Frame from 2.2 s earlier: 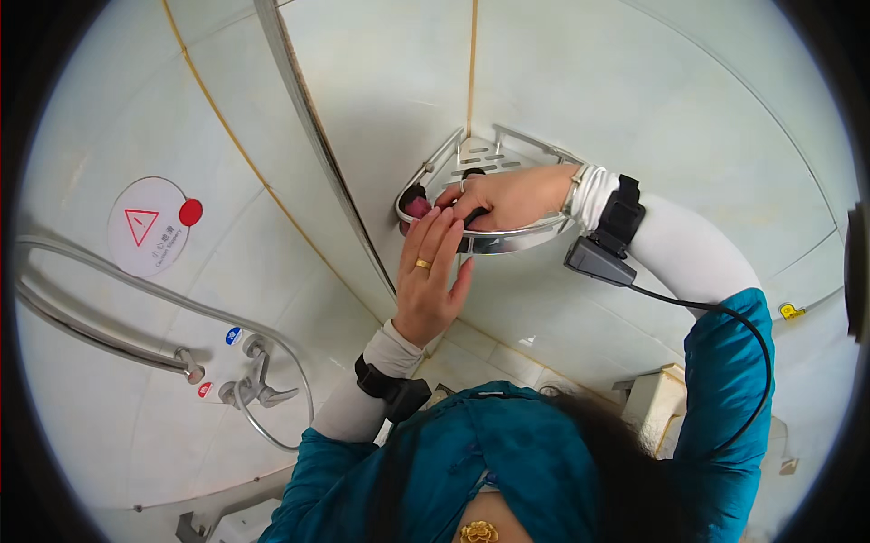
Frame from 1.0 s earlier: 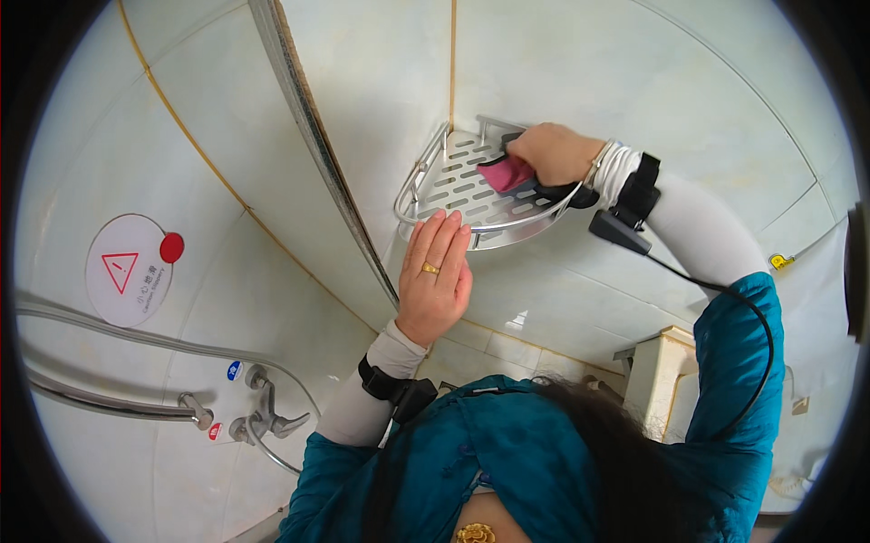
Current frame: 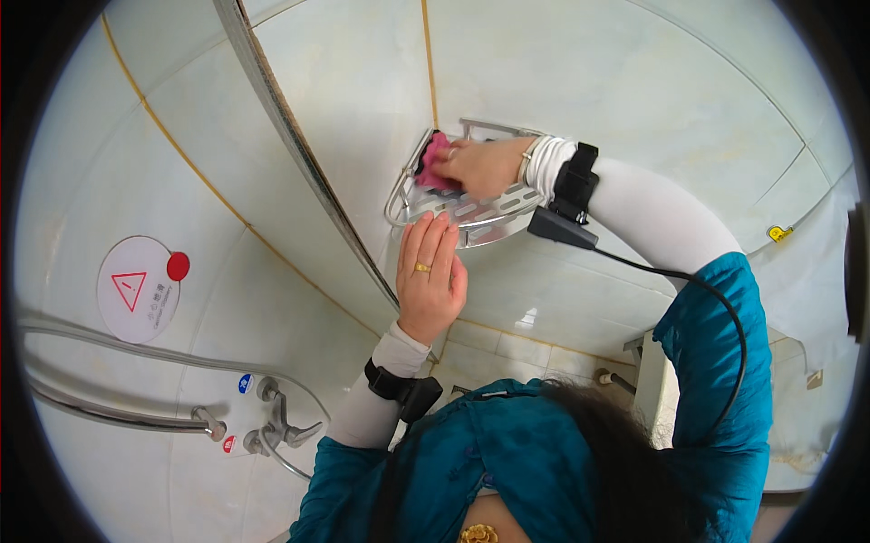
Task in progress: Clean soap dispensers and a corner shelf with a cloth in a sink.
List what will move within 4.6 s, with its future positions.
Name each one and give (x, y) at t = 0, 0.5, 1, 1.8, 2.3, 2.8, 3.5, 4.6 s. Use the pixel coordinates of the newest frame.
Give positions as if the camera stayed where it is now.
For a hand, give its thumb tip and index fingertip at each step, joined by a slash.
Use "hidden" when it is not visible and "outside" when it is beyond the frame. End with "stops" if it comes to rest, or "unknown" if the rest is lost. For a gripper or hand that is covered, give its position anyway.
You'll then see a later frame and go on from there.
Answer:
pink and dark gray cloth: (435, 163) (459, 166) (452, 176) (597, 185) (545, 200) (551, 221) (501, 198) (464, 189)
left hand: (451, 257)/(454, 226) (450, 258)/(455, 227) (447, 260)/(454, 228) (476, 256)/(485, 217) (510, 244)/(520, 205) (499, 247)/(501, 209) (505, 252)/(502, 210) (517, 255)/(514, 212)
right hand: (469, 201)/(445, 176) (494, 192)/(464, 190) (489, 187)/(464, 192) (638, 191)/(626, 181) (554, 217)/(550, 193) (571, 227)/(560, 210) (520, 189)/(501, 178) (492, 218)/(469, 209)

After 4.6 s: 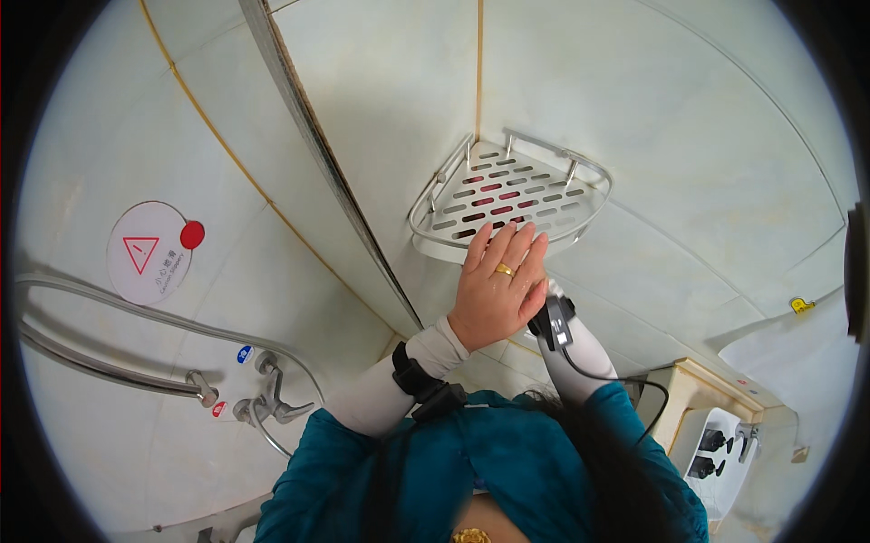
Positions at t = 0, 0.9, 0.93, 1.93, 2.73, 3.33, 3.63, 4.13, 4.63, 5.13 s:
pink and dark gray cloth: (498, 201) (526, 300) (533, 297) (547, 307) (514, 198) (497, 199) (519, 213) (483, 213) (485, 199) (470, 223)
left hand: (539, 283)/(544, 239) (532, 279)/(536, 235) (532, 279)/(537, 235) (539, 286)/(542, 239) (451, 275)/(453, 273) (450, 247)/(463, 259) stops
right hand: (521, 235)/(499, 222) (568, 256)/(555, 244) (577, 253)/(565, 242) (587, 300)/(578, 290) (544, 199)/(533, 175) (519, 193)/(504, 184) (529, 201)/(532, 197) (504, 221)/(487, 200) (509, 203)/(489, 191) (483, 220)/(477, 212)

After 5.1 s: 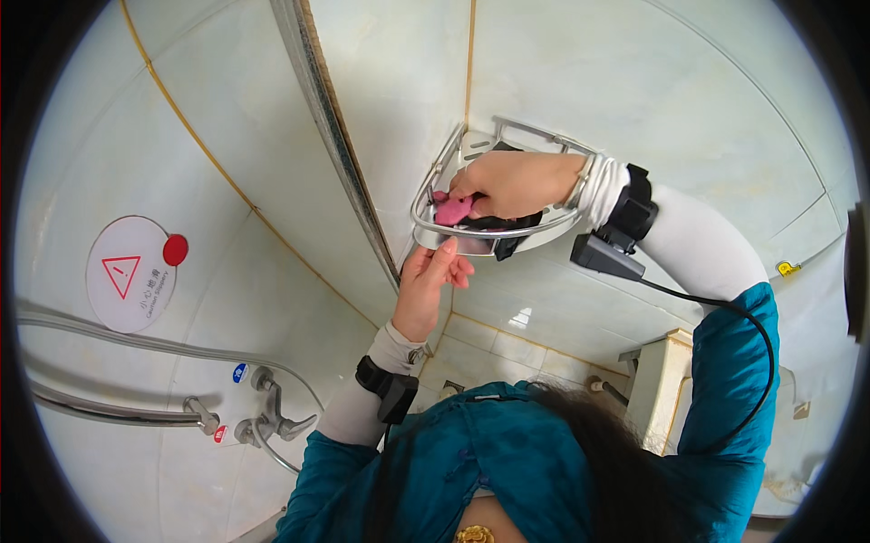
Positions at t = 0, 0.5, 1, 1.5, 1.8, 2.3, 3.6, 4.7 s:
pink and dark gray cloth: (469, 213) (473, 215) (524, 228) (498, 232) (506, 237) (588, 183) (555, 204) (516, 151)
left hand: (449, 241)/(461, 246) (452, 240)/(464, 244) (454, 241)/(467, 243) (445, 244)/(459, 247) (447, 244)/(459, 247) (443, 242)/(460, 248) (424, 235)/(449, 235) (487, 116)/(486, 115)
right hand: (482, 209)/(474, 202) (466, 216)/(462, 209) (559, 251)/(545, 254) (521, 259)/(518, 250) (510, 262)/(502, 249) (621, 209)/(607, 201) (544, 248)/(536, 242) (576, 261)/(583, 226)

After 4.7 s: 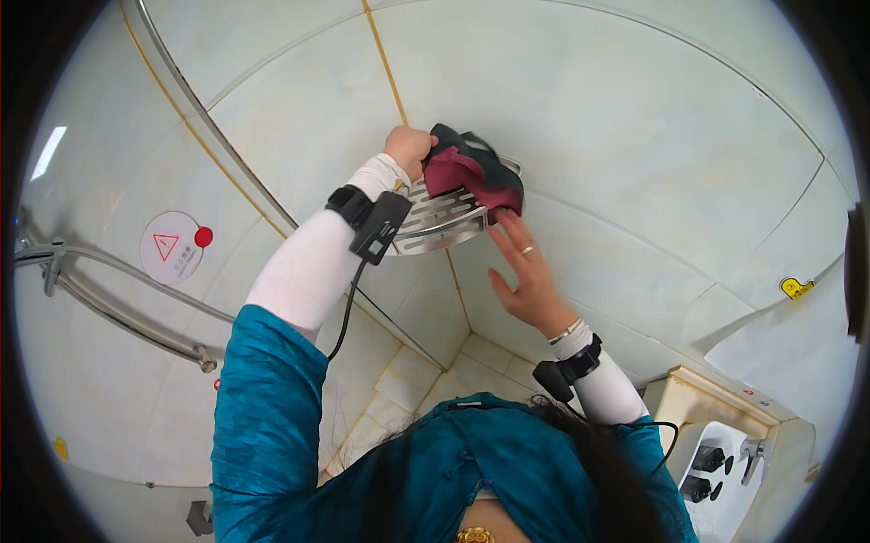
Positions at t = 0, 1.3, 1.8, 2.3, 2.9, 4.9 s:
pink and dark gray cloth: (470, 171) (460, 178) (489, 186) (497, 183) (498, 182) (484, 181)
left hand: (439, 142)/(440, 142) (446, 155)/(441, 149) (481, 171)/(478, 173) (489, 169)/(492, 172) (500, 168)/(496, 174) (483, 161)/(470, 153)
right hand: (498, 269)/(491, 233) (491, 279)/(471, 235) (492, 278)/(471, 235) (492, 281)/(472, 234) stops

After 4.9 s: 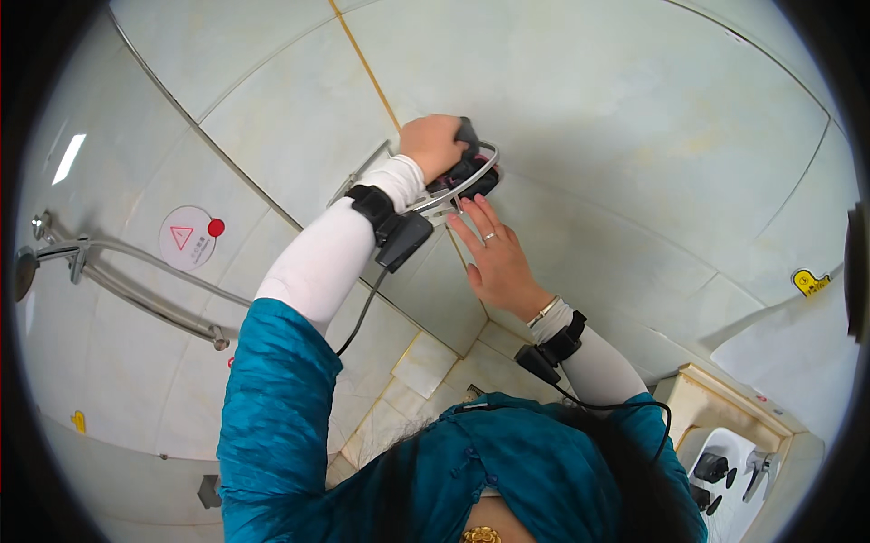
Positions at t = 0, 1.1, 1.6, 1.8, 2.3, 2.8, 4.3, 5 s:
pink and dark gray cloth: (470, 166) (438, 162) (451, 163) (436, 161) (433, 164) (464, 155) (479, 179) (485, 173)
left hand: (468, 146)/(454, 138) (432, 144)/(422, 136) (443, 144)/(427, 137) (423, 139)/(408, 134) (416, 139)/(401, 135) (458, 141)/(458, 132) (477, 184)/(472, 169) (487, 164)/(472, 159)

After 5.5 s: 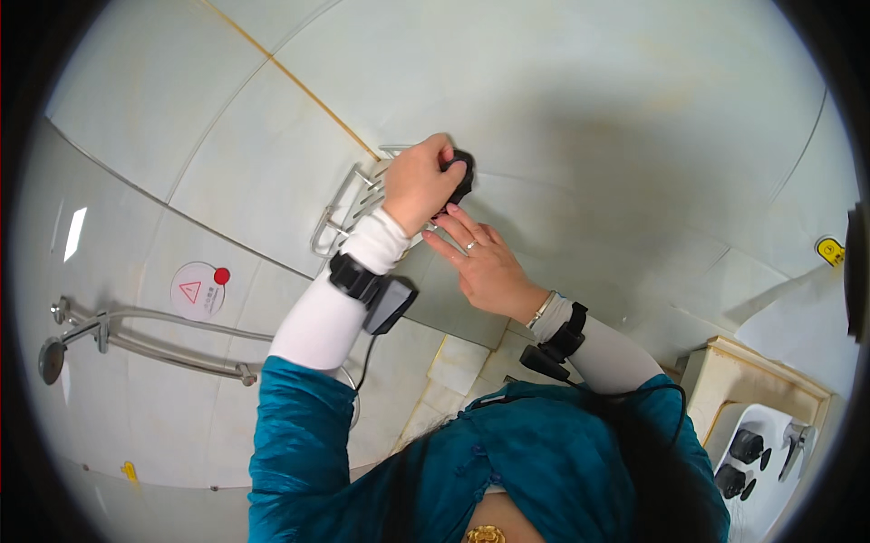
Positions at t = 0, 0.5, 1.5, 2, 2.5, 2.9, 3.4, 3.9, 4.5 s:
pink and dark gray cloth: (457, 176) (393, 228) (346, 237) (360, 239) (372, 225) (348, 234) (360, 222) (349, 220) (367, 224)
left hand: (455, 172)/(441, 171) (394, 241)/(381, 233) (324, 262)/(326, 248) (367, 263)/(351, 246) (374, 279)/(361, 261) (378, 286)/(372, 274) (376, 283)/(371, 274) stops
right hand: (470, 266)/(431, 234) (468, 264)/(433, 233) (475, 265)/(436, 226) (407, 235)/(380, 220) (361, 198)/(354, 195) (343, 222)/(339, 210) (350, 208)/(355, 196) (342, 199)/(348, 193) (377, 214)/(371, 212)

